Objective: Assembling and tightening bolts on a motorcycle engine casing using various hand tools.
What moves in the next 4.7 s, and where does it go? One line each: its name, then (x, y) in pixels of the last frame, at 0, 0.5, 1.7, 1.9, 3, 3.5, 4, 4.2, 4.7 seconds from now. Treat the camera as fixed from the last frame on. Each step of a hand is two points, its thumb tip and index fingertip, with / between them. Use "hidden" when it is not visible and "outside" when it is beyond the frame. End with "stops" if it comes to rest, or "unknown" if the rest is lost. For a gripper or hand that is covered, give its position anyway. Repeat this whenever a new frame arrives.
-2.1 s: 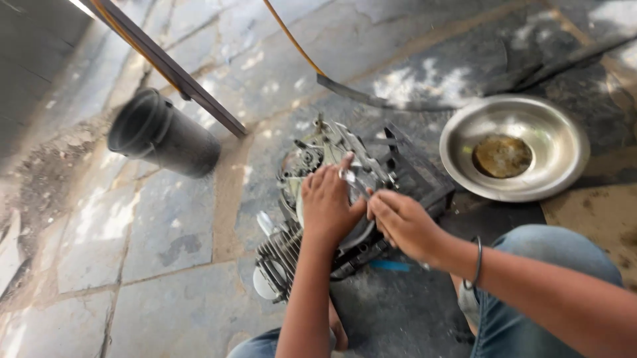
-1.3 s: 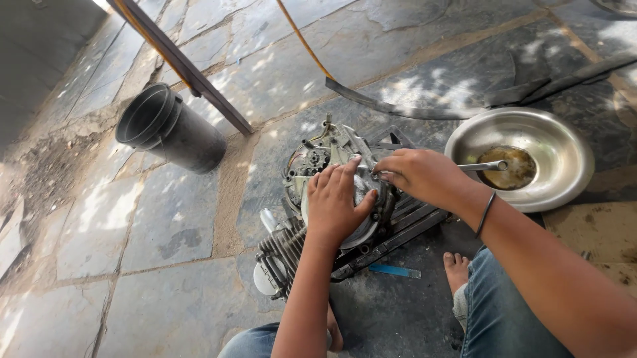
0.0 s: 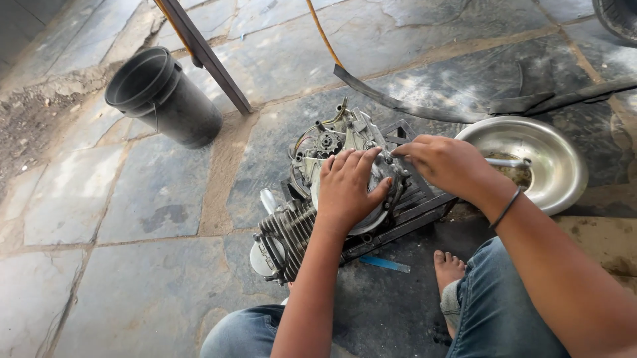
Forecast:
silver double-ended ring spanner: (458, 160) (426, 198) (447, 171) (451, 167) (425, 196) (460, 165) (458, 175) (422, 206) (459, 174)
right hand: (415, 162)/(396, 152) (413, 189)/(394, 159) (405, 161)/(419, 169) (402, 163)/(415, 164) (412, 176)/(408, 182) (416, 163)/(426, 163) (410, 167)/(420, 170) (399, 195)/(413, 203) (413, 157)/(426, 169)

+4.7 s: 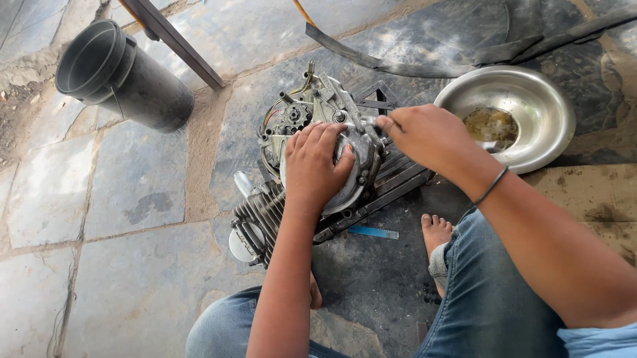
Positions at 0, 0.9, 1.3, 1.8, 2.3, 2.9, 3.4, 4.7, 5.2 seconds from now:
silver double-ended ring spanner: (430, 133) (421, 147) (430, 134) (398, 174) (376, 183) (357, 179) (335, 173) (302, 152) (311, 111)
left hand: (348, 149)/(342, 127) (349, 148)/(341, 127) (349, 147)/(342, 125) (349, 146)/(340, 126) (351, 143)/(343, 121) (331, 140)/(333, 124) (280, 145)/(292, 133) (232, 140)/(247, 160) (257, 57)/(273, 69)
right hand: (379, 120)/(396, 131) (385, 123)/(387, 141) (366, 128)/(385, 130) (381, 151)/(374, 160) (371, 172)/(364, 185) (349, 197)/(337, 197) (317, 201)/(306, 175) (322, 230)/(321, 184) (441, 97)/(441, 87)

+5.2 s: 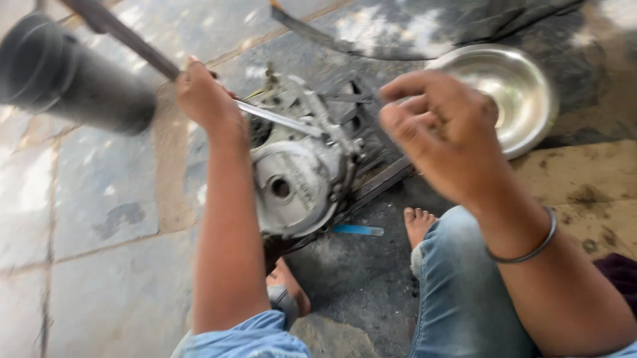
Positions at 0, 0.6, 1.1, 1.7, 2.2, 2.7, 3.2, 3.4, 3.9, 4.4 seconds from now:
silver double-ended ring spanner: (264, 113) (382, 130) (397, 235) (379, 127) (384, 135) (390, 190) (312, 197) (293, 188) (220, 168) (252, 157)
left hand: (191, 58)/(212, 70) (432, 91)/(425, 91) (485, 277)/(487, 276) (282, 209)/(289, 189) (275, 199)/(265, 181) (231, 223)/(209, 204) (203, 235)/(186, 217) (187, 236)/(171, 219) (168, 181)/(181, 169) (202, 169)/(214, 163)
right hand: (388, 105)/(391, 89) (456, 92)/(445, 81) (385, 177)/(380, 172) (332, 119)/(346, 116) (348, 141)/(362, 136) (373, 168)/(372, 180) (305, 217)/(298, 222) (279, 204)/(268, 210) (229, 190)/(216, 189) (235, 179)/(230, 169)

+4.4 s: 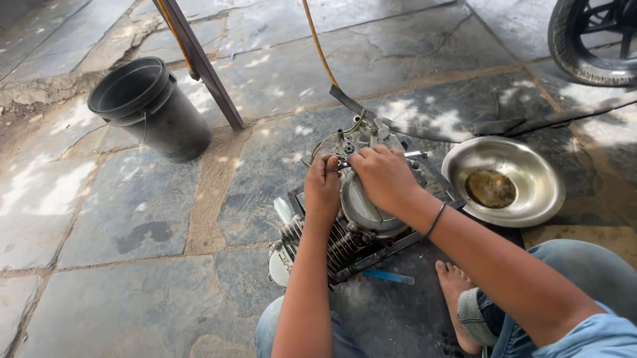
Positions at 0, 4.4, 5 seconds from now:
steel T-handle socket wrench: hidden (620, 61) (497, 82)
left hand: (336, 159)/(338, 161) (394, 166)/(381, 158) (377, 173)/(365, 167)
right hand: (363, 172)/(357, 165) outside (517, 40)/(508, 22)

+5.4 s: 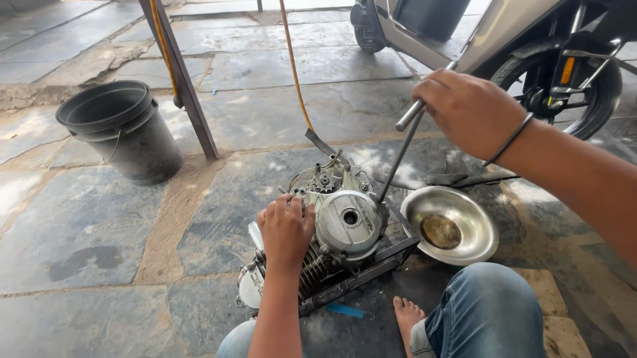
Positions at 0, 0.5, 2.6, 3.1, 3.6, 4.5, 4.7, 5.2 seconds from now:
steel T-handle socket wrench: (404, 145) (412, 149) hidden hidden (437, 159) (421, 136) (425, 143) (418, 157)
left hand: (310, 207)/(299, 200) (305, 209)/(292, 203) (313, 260)/(309, 245) (308, 255)/(301, 257) (320, 232)/(300, 209) (295, 196)/(282, 188) (305, 199)/(293, 191) (356, 222)/(349, 210)
right hand: (427, 108)/(420, 93) (447, 105)/(437, 82) unknown

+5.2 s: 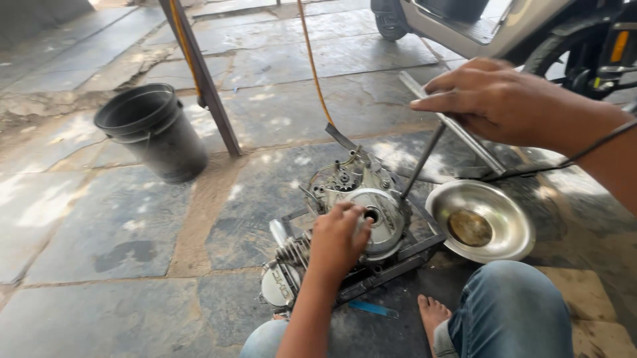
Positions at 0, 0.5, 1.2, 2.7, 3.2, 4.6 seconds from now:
steel T-handle socket wrench: (428, 151) (424, 162) (432, 156) (429, 151) (432, 159) (429, 180)
left hand: (365, 219)/(358, 206) (387, 227)/(382, 204) (427, 172)/(420, 158) (419, 176)/(418, 154) (419, 178)/(420, 156) (426, 184)/(429, 166)
right hand: (450, 118)/(414, 106) (468, 119)/(457, 79) (452, 134)/(440, 110) (454, 141)/(489, 138) (482, 122)/(449, 110) (516, 142)/(446, 170)

